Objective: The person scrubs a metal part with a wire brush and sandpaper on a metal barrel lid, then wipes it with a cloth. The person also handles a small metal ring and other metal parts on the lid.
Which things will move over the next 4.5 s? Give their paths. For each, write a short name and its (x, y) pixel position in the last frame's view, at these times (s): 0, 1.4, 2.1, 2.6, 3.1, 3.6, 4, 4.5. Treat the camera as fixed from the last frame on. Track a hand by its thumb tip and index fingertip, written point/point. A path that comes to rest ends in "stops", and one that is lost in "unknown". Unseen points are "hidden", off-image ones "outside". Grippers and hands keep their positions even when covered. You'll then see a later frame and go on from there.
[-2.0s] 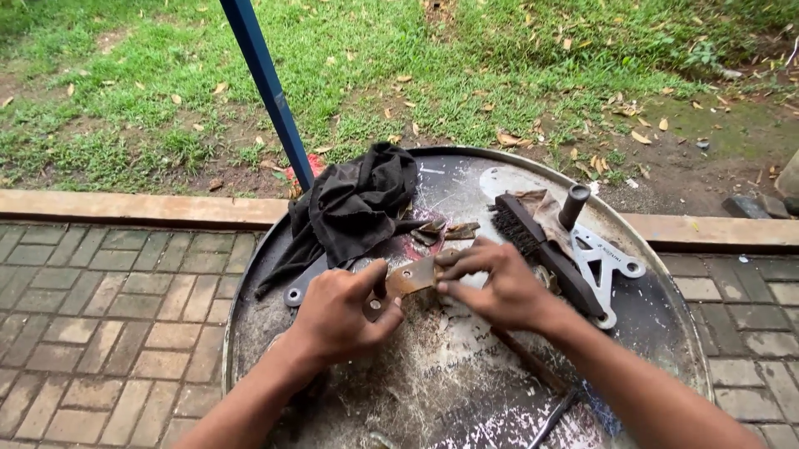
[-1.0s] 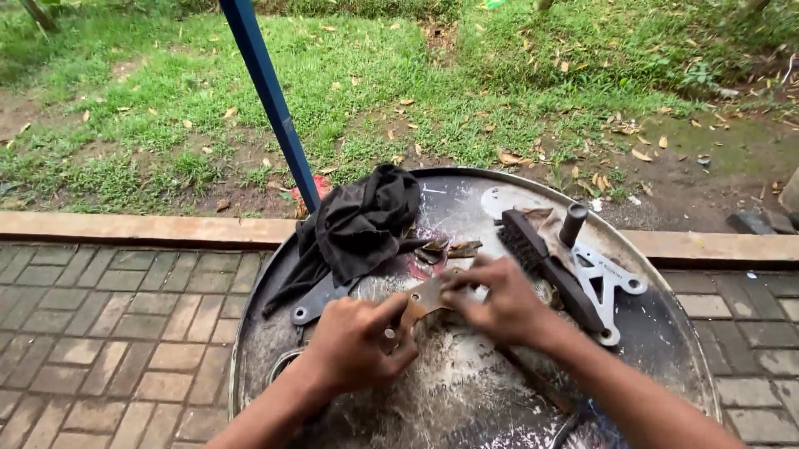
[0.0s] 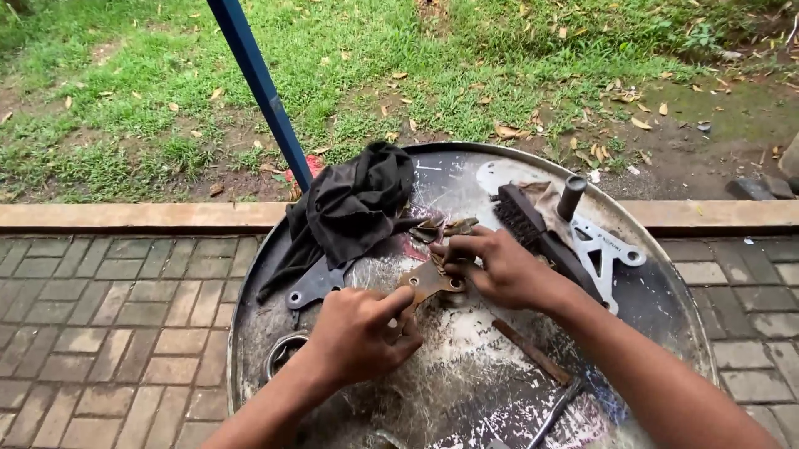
rusty flat metal bracket with holes: (416, 289) (428, 303) stops
small folded piece of sandpaper: (442, 263) (469, 257) (479, 270) (468, 273) (468, 276) stops
left hand: (405, 322)/(408, 318) (413, 336)/(409, 335) (410, 331)/(406, 327) (412, 336)/(408, 325) (413, 331)/(409, 333) (413, 334)/(406, 341) stops
right hand: (452, 270)/(435, 259) (468, 258)/(469, 258) (478, 266)/(467, 259) (472, 274)/(473, 269) (467, 282)/(465, 278) (461, 277)/(455, 277) (465, 282)/(455, 281) (469, 284)/(456, 281)

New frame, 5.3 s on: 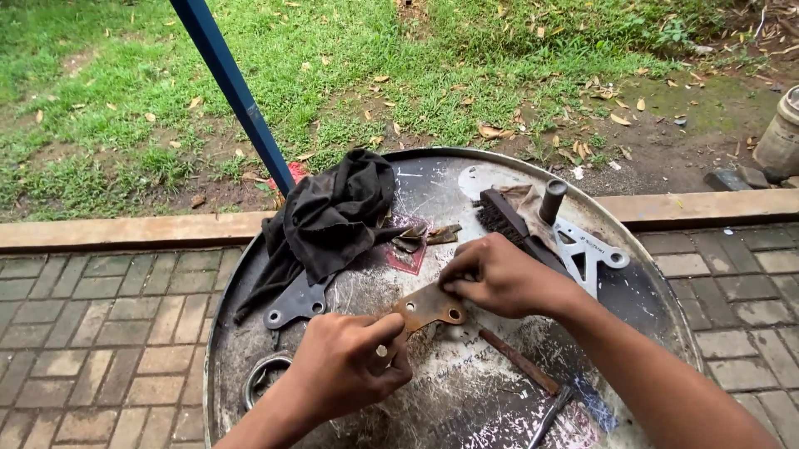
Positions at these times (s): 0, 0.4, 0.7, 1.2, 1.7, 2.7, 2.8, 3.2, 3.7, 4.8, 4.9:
rusty flat metal bracket with holes: (412, 313) (412, 315) (415, 318) (416, 323) (420, 330) (422, 338) (422, 339) (421, 334) (422, 336) (412, 325) (413, 314)
small folded piece of sandpaper: (443, 286) (436, 274) (442, 274) (437, 283) (435, 291) (441, 290) (441, 290) (439, 291) (421, 314) (417, 311) (425, 316)
left hand: (394, 353)/(387, 351) (394, 357)/(393, 359) (404, 362)/(400, 358) (413, 358)/(410, 357) (430, 388)/(423, 358) (416, 381)/(415, 381) (421, 382)/(417, 382) (410, 374)/(411, 374) (415, 361)/(415, 363) (415, 340)/(399, 332) (415, 339)/(399, 332)
right hand: (450, 290)/(437, 286) (435, 278)/(426, 273) (442, 278)/(431, 275) (438, 287)/(428, 286) (435, 297)/(425, 293) (439, 294)/(431, 289) (442, 293)/(432, 288) (439, 294)/(433, 292) (421, 320)/(415, 317) (420, 316)/(407, 312) (425, 324)/(408, 319)

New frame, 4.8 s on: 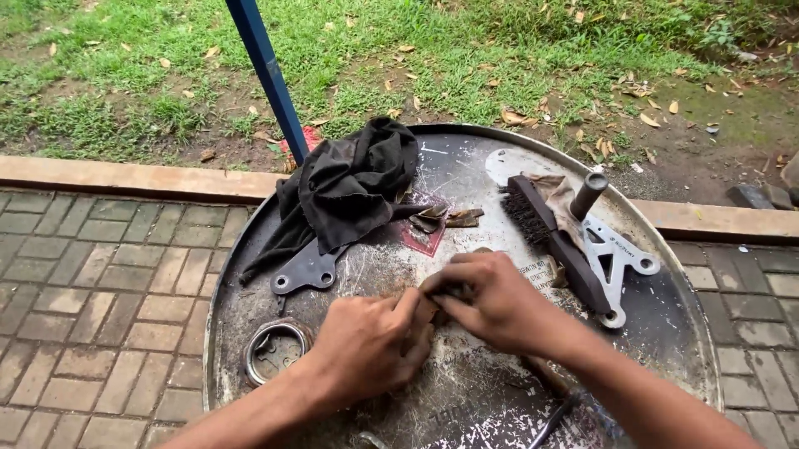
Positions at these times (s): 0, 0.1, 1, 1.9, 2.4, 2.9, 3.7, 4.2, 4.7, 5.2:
rusty flat metal bracket with holes: (427, 308) (429, 297) (419, 283) (448, 288) (437, 300) (426, 310) (424, 317) stops
small folded piece of sandpaper: (434, 294) (443, 300) (460, 258) (490, 250) (497, 244) (473, 256) (460, 250) (452, 232) (460, 249) (455, 243)
left hand: (428, 323)/(413, 313) (429, 323)/(412, 314) (418, 324)/(388, 302) (472, 294)/(445, 268) (474, 278)/(452, 265) (452, 278)/(433, 260) (458, 280)/(438, 272) (453, 274)/(441, 280) (455, 278)/(439, 272) (454, 274)/(437, 269)
right hand: (437, 299)/(424, 294) (442, 309)/(424, 301) (454, 272)/(451, 258) (503, 262)/(502, 256) (509, 259)/(502, 245) (481, 262)/(473, 257) (471, 260)/(466, 256) (458, 239)/(455, 234) (472, 256)/(465, 253) (462, 251)/(458, 246)

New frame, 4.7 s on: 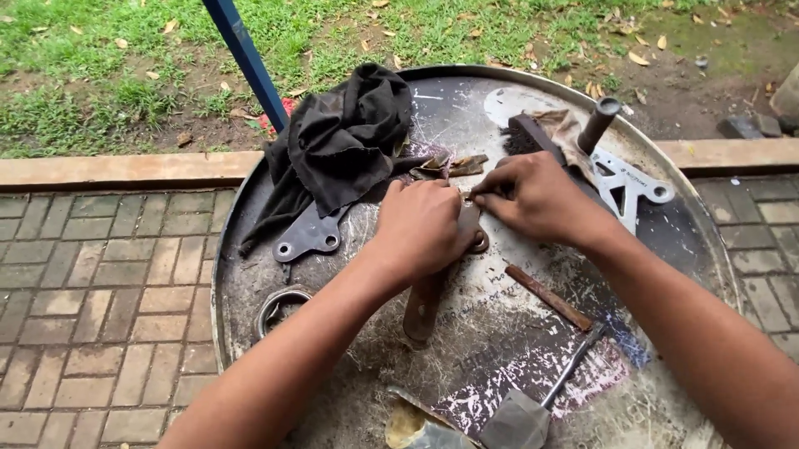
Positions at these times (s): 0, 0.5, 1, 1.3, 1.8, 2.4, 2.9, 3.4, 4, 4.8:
small folded piece of sandpaper: (468, 197) (462, 191) (468, 182) (459, 191) (461, 183) (462, 186) (469, 181) (459, 183) (469, 188) (473, 189)
right hand: (482, 203)/(474, 200) (470, 198)/(465, 195) (474, 190)/(469, 186) (463, 197)/(455, 194) (466, 191)/(459, 188) (466, 193)/(457, 190) (478, 188)/(470, 185) (468, 188)/(457, 184) (475, 195)/(463, 185) (487, 197)/(467, 192)

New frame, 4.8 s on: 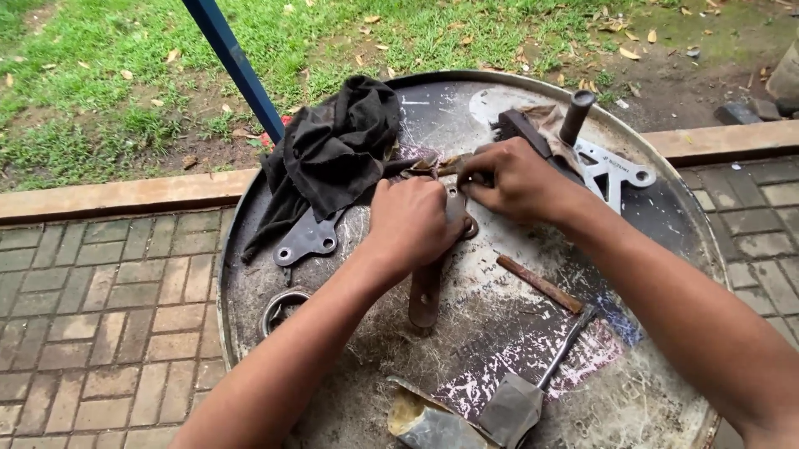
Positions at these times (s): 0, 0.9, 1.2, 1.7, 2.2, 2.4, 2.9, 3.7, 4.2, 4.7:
rusty flat metal bracket with holes: (432, 266) (432, 278) (433, 277) (433, 276) (431, 273) (432, 276) (433, 267) (399, 286) (400, 349) (381, 419)
small folded piece of sandpaper: (459, 182) (470, 225) (475, 233) (483, 235) (480, 232) (492, 207) (502, 196) (461, 232) (418, 287) (395, 366)
left hand: (454, 213)/(435, 217) (458, 246)/(437, 236) (457, 242)/(440, 228) (457, 240)/(440, 228) (455, 242)/(438, 225) (469, 248)/(442, 223) (481, 225)/(455, 207) (373, 325)/(373, 304) (403, 426)/(380, 385) outside
right hand: (473, 189)/(454, 185) (478, 225)/(458, 229) (481, 233)/(456, 237) (492, 239)/(466, 237) (498, 229)/(489, 242) (504, 212)/(503, 220) (514, 197)/(509, 197) (465, 237)/(458, 229) (424, 293)/(416, 286) (401, 375)/(393, 369)

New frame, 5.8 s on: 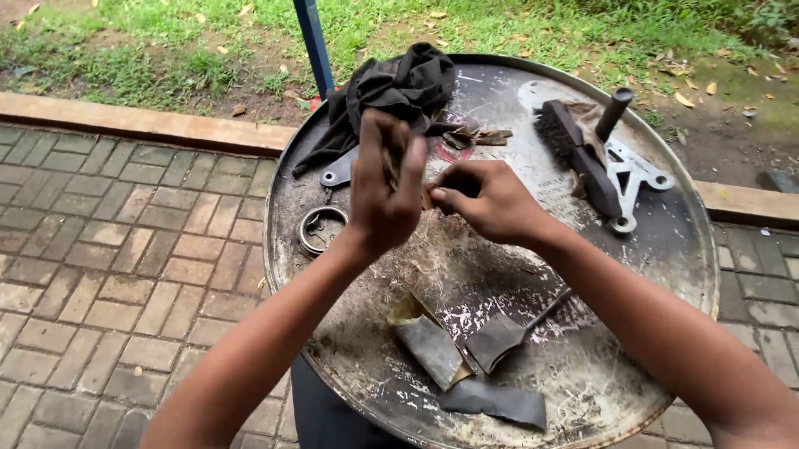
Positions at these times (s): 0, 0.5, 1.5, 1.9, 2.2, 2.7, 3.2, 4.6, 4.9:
rusty flat metal bracket with holes: (406, 185) (442, 168) (448, 172) (453, 178) (452, 181) (445, 189) (443, 193) (439, 171) (432, 169)
small folded piece of sandpaper: (431, 191) (466, 173) (459, 172) (460, 172) (460, 172) hidden hidden (462, 179) (458, 176)
left hand: (417, 142)/(406, 152) (429, 118)/(430, 151) (433, 173)/(431, 179) (444, 184)/(444, 193) (439, 189)/(440, 193) (442, 197)/(453, 199) (443, 208)/(471, 202) (477, 174)/(440, 185) (472, 171)/(432, 182)
right hand: (436, 191)/(432, 190) (467, 177)/(461, 176) (463, 170)/(450, 168) (464, 170)/(454, 168) (462, 169)/(452, 168) (450, 172)/(437, 178) (447, 175)/(437, 183) (464, 184)/(456, 185) (464, 177)/(454, 175)

